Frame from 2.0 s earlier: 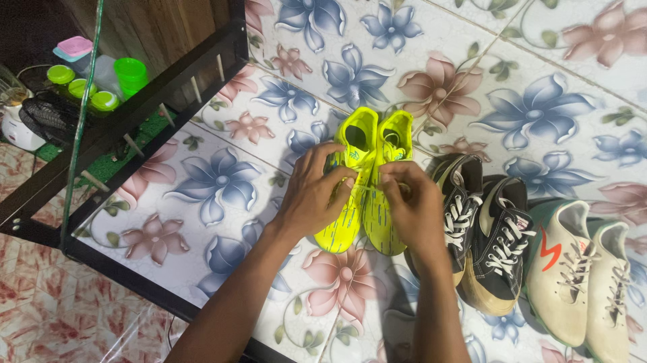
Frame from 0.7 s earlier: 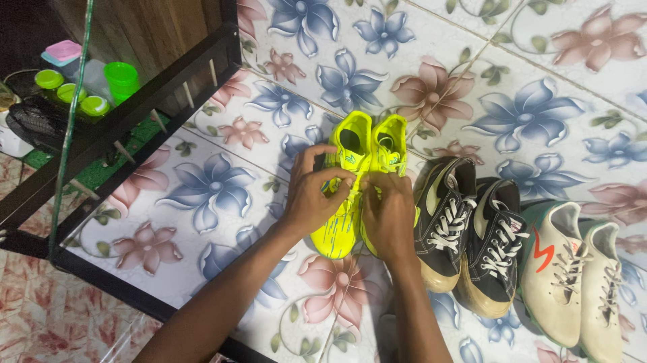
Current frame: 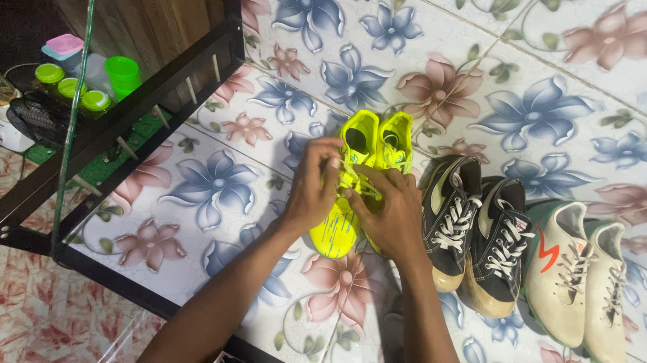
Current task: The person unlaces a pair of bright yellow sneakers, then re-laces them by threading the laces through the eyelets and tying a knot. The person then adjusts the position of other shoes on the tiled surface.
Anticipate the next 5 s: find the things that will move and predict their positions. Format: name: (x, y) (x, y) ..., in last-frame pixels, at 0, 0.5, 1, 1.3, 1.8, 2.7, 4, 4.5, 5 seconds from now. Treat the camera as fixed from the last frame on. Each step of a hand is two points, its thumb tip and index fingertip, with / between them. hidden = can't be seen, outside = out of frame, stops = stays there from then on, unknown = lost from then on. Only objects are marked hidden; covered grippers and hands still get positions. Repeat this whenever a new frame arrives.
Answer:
neon yellow shoelace: (350, 176) (340, 179) (325, 154) (291, 153) (258, 154) (360, 213) (392, 225) (392, 235) (377, 211)
left hand: (335, 161)/(334, 155) (327, 176)/(315, 166) (288, 132)/(279, 132) (204, 116)/(210, 123) (150, 127)/(161, 128) (291, 133)/(321, 143) (347, 162)/(354, 146) (363, 157)/(364, 153) (369, 156)/(364, 155)
right hand: (346, 196)/(357, 169) (342, 206)/(357, 171) (343, 204)/(360, 171) (338, 206)/(358, 171) (340, 206)/(359, 170) (409, 244)/(405, 237) (345, 272)/(357, 263) (347, 266)/(353, 258) (364, 222)/(367, 218)

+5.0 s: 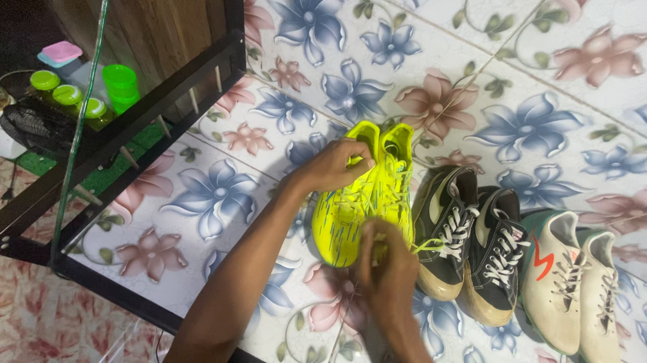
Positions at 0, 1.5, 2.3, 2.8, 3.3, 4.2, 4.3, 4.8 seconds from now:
neon yellow shoelace: (379, 220) (353, 197) (354, 194) (352, 192) (350, 192) stops
left hand: (369, 165)/(364, 164) (373, 168)/(369, 168) (367, 171)/(374, 154) (342, 190)/(363, 161) (342, 189)/(359, 162) (347, 184)/(360, 164) (347, 185)/(360, 164) (338, 197)/(329, 182)
right hand: (367, 231)/(370, 227) (364, 191)/(369, 189) (361, 190)/(365, 192) (358, 189)/(362, 193) (356, 194)/(358, 194) (356, 193)/(368, 183) stops

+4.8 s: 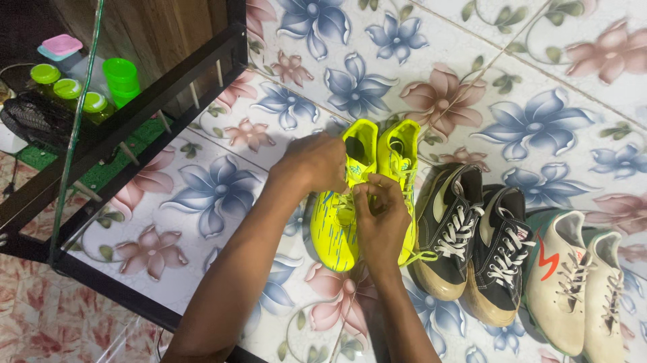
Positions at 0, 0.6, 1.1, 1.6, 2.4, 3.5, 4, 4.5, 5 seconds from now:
neon yellow sneaker: (344, 198) (342, 199) (343, 198) (343, 198) (330, 195) (338, 196) stops
neon yellow shoelace: (350, 186) (347, 146) (284, 146) (331, 190) (322, 169) (328, 180) (320, 186) (340, 166) (337, 168)
left hand: (341, 194)/(331, 179) (331, 110)/(326, 109) (128, 11)/(129, 16) (332, 184)/(331, 179) (306, 133)/(309, 136) (314, 150)/(324, 125) (315, 159)/(326, 138) (337, 170)/(345, 143) (339, 173)/(336, 168)
right hand: (357, 190)/(369, 179) (374, 200)/(363, 165) (378, 200)/(364, 166) (380, 199)/(365, 165) (325, 209)/(359, 170) (348, 195)/(351, 181) (348, 177)/(351, 166) (348, 176)/(348, 157) (352, 178)/(356, 172)

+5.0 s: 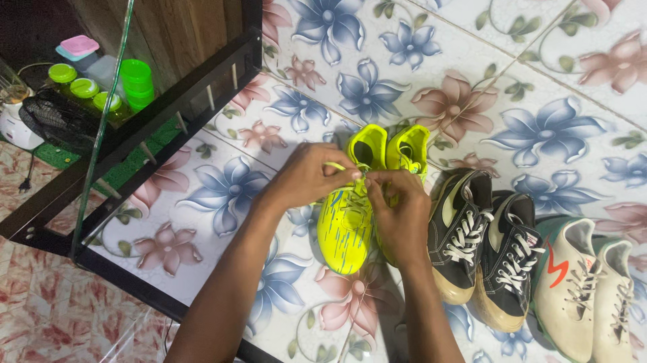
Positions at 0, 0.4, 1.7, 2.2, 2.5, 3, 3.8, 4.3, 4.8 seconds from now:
neon yellow shoelace: (354, 174) (340, 185) (340, 186) (343, 186) (348, 183) (380, 177) (393, 214) (440, 203) (458, 206)
left hand: (356, 179)/(352, 174) (343, 173)/(338, 169) (338, 182)/(337, 173) (346, 180)/(343, 175) (351, 185)/(350, 168) (346, 172)/(360, 163) (355, 166)/(357, 162) stops
right hand: (368, 185)/(372, 179) (362, 190)/(365, 177) (362, 193)/(362, 176) (360, 189)/(362, 173) (361, 189)/(363, 179) (418, 176)/(411, 171) (426, 241)/(430, 233) (536, 233)/(521, 233) (574, 232)/(561, 237)

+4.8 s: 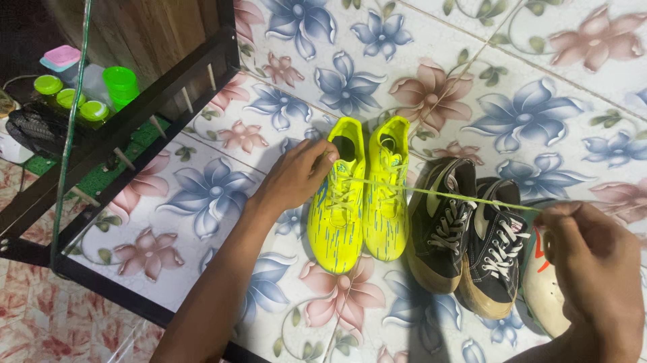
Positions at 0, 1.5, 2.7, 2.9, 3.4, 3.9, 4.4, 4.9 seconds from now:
neon yellow shoelace: (440, 194) (360, 176) (344, 157) (339, 153) (295, 163) (315, 192) (332, 158) (344, 161)
left hand: (333, 155)/(331, 154) (357, 173)/(356, 165) (328, 140)/(332, 139) (320, 131)/(324, 130) (234, 102)/(239, 113) (319, 189)/(316, 186) (316, 153)/(312, 153) (331, 130)/(335, 134)
right hand: (554, 214)/(541, 220) (369, 177)/(372, 161) (386, 201)/(381, 159) (369, 188)/(365, 140) (378, 188)/(368, 151) (377, 189)/(367, 151) (368, 187)/(366, 150) (354, 193)/(357, 163)

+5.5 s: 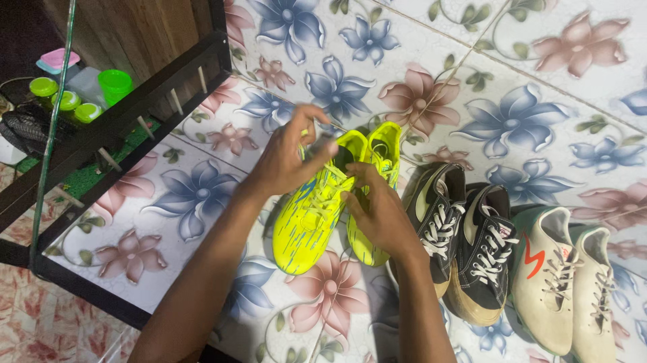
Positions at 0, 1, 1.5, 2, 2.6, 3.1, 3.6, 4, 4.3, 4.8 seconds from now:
neon yellow shoelace: (326, 169) (319, 176) (324, 181) (329, 178) (330, 181) (332, 183) (335, 167) (346, 155) (339, 173) (342, 173)
left hand: (330, 147)/(320, 128) (315, 176)/(306, 173) (315, 167)/(332, 160) (321, 166)/(329, 161) (325, 161)/(326, 164) (324, 187)/(318, 162) (324, 133)/(335, 135) (331, 131)/(347, 128) (340, 135)/(345, 123) (338, 176)/(337, 171)
right hand: (345, 196)/(352, 168) (353, 188)/(354, 170) (353, 189)/(353, 177) (342, 172)/(336, 162) (336, 176)/(337, 169) (353, 173)/(349, 157) (342, 188)/(349, 170) (347, 165)/(360, 152) (338, 177)/(341, 162) (350, 169)/(365, 152)

